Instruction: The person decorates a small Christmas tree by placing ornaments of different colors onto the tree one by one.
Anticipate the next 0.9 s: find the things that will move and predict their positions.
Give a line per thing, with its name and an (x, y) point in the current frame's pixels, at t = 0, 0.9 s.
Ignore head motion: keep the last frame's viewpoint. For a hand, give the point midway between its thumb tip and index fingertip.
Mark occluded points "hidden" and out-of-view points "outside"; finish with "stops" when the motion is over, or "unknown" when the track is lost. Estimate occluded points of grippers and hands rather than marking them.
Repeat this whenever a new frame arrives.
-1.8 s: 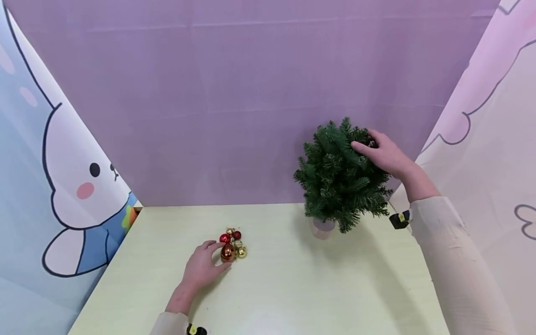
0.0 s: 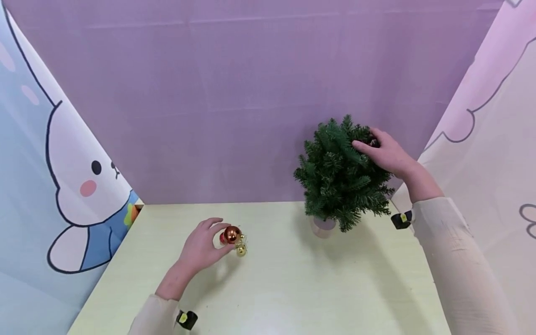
large copper ball ornament: (231, 234) (259, 208)
left hand: (231, 237) (260, 211)

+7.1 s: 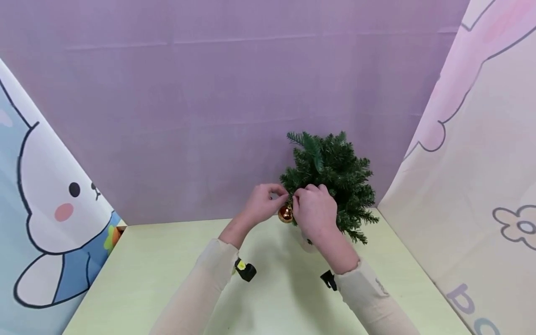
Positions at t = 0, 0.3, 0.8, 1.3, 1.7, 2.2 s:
left hand: (288, 196) (288, 198) (287, 203) (267, 218) (249, 233) (219, 248)
right hand: (294, 198) (293, 200) (304, 176) (344, 146) (350, 139) (352, 139)

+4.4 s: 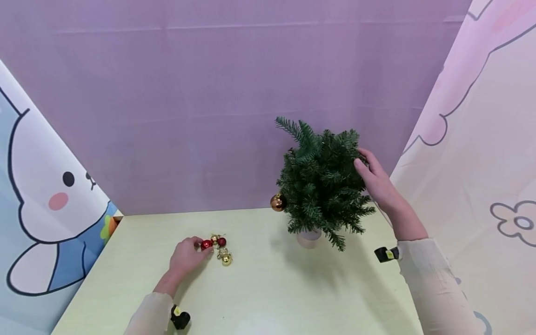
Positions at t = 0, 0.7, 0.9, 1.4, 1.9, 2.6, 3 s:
shiny red ball ornament: (206, 245) (206, 246) (203, 245) (200, 242) (203, 240) (213, 243) (232, 234)
left hand: (206, 246) (205, 247) (203, 246) (201, 242) (205, 242) (216, 244) (236, 235)

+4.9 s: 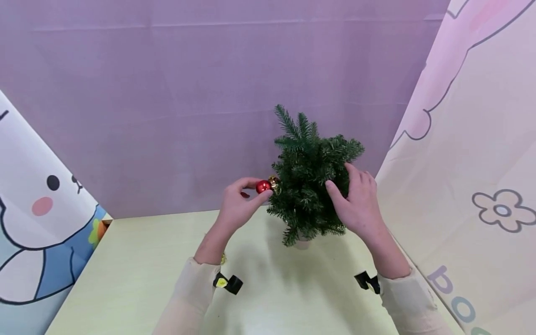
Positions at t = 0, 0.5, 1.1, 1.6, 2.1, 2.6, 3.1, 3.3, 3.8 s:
shiny red ball ornament: (263, 187) (270, 182) (274, 177) (273, 178) (274, 185) (285, 195) (285, 186) (285, 183) (291, 181)
left hand: (265, 188) (274, 182) (276, 177) (276, 179) (276, 184) (284, 178) (287, 173) (288, 171) (292, 169)
right hand: (336, 171) (335, 173) (291, 177) (287, 179) (287, 178) (285, 173) (294, 169) (296, 168) (301, 166)

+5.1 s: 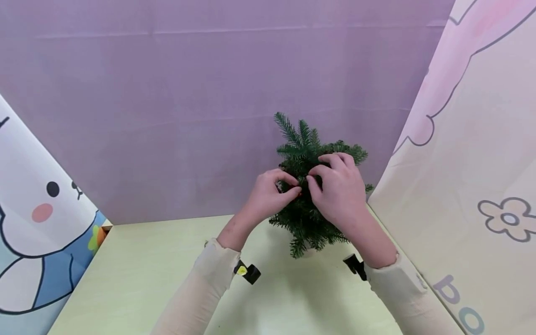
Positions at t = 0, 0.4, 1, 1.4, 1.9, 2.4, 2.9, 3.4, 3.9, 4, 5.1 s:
small green Christmas tree: (317, 191) (317, 191) (317, 191) (317, 191) (317, 192) (325, 191) (324, 191) (324, 191) (324, 190) (323, 190) (332, 190)
small gold ball ornament: hidden hidden (209, 251) (209, 251) (209, 251) (209, 251) (209, 262) (209, 262) (211, 265) (211, 264) (219, 276)
left hand: (299, 187) (276, 188) (214, 230) (192, 250) (193, 253) (203, 264) (204, 263) (202, 263) (205, 265) (206, 267) (211, 277)
right hand: (309, 176) (330, 168) (349, 147) (348, 140) (346, 144) (348, 145) (351, 146) (353, 149) (354, 149) (354, 150) (350, 148)

